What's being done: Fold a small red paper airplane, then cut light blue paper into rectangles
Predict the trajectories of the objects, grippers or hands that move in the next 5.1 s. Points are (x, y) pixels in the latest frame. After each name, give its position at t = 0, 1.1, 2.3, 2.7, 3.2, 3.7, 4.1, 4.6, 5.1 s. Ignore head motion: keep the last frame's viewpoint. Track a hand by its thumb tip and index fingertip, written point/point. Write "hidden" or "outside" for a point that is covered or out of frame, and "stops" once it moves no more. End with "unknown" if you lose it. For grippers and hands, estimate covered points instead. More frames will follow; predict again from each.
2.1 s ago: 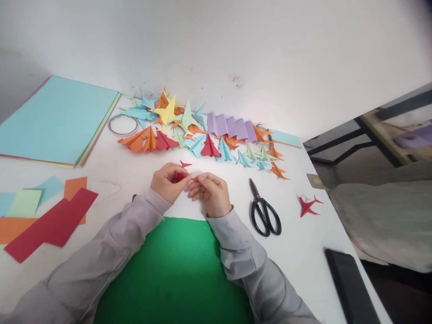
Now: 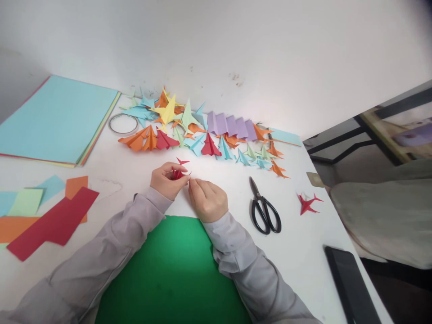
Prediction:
small red paper airplane: (178, 174) (178, 174) (182, 175) (183, 176) (184, 176) (186, 176) (183, 175) (184, 175) (186, 166)
left hand: (193, 176)/(186, 172) (191, 176)/(186, 172) (192, 175)/(188, 171) (191, 175)/(189, 172) (193, 176)/(192, 175) (195, 178)/(195, 173) (194, 175)/(188, 170) (193, 177)/(192, 173) (193, 176)/(192, 158)
right hand: (191, 185)/(186, 181) (195, 179)/(192, 181) (194, 177)/(195, 176) (192, 177)/(192, 179) (196, 179)/(191, 180) (194, 181)/(189, 178) (200, 172)/(198, 173) (198, 175)/(194, 173) (192, 178)/(197, 176)

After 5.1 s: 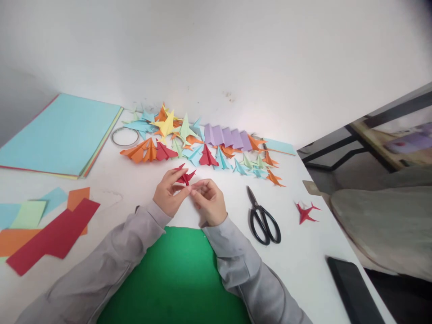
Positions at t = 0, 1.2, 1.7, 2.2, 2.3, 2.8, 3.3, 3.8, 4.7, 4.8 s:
small red paper airplane: (185, 177) (206, 198) (207, 201) (203, 201) (203, 200) (202, 197) stops
left hand: (191, 187)/(191, 169) (198, 195)/(197, 197) (201, 197)/(198, 202) (204, 198)/(195, 203) (204, 198)/(194, 202) (203, 195)/(194, 200) (202, 194)/(192, 200) (200, 189)/(192, 190) (200, 197)/(196, 192) (201, 198)/(197, 190)
right hand: (191, 189)/(196, 186) (212, 189)/(211, 190) (211, 190)/(210, 190) (211, 189)/(210, 189) (212, 189)/(211, 189) (206, 181)/(205, 188) stops

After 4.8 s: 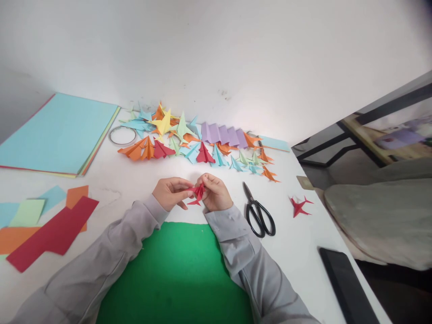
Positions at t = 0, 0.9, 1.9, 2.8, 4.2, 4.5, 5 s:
small red paper airplane: (198, 192) (183, 185) (183, 188) (184, 191) (182, 197) stops
left hand: (198, 193)/(194, 186) (191, 186)/(182, 173) (193, 191)/(185, 186) (191, 190)/(186, 186) (192, 192)/(188, 191) stops
right hand: (203, 177)/(201, 184) (192, 188)/(193, 181) (191, 189)/(192, 186) (190, 188)/(193, 187) (191, 191)/(193, 191) (190, 194)/(192, 188) (189, 193)/(194, 193)

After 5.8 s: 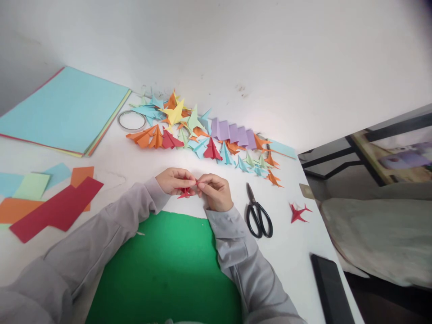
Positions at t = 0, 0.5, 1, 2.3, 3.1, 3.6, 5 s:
small red paper airplane: (188, 188) (185, 182) (185, 177) stops
right hand: (198, 184)/(199, 185) (197, 187)/(198, 185) (196, 183)/(198, 183) (196, 182)/(199, 179) (199, 177)/(197, 180) stops

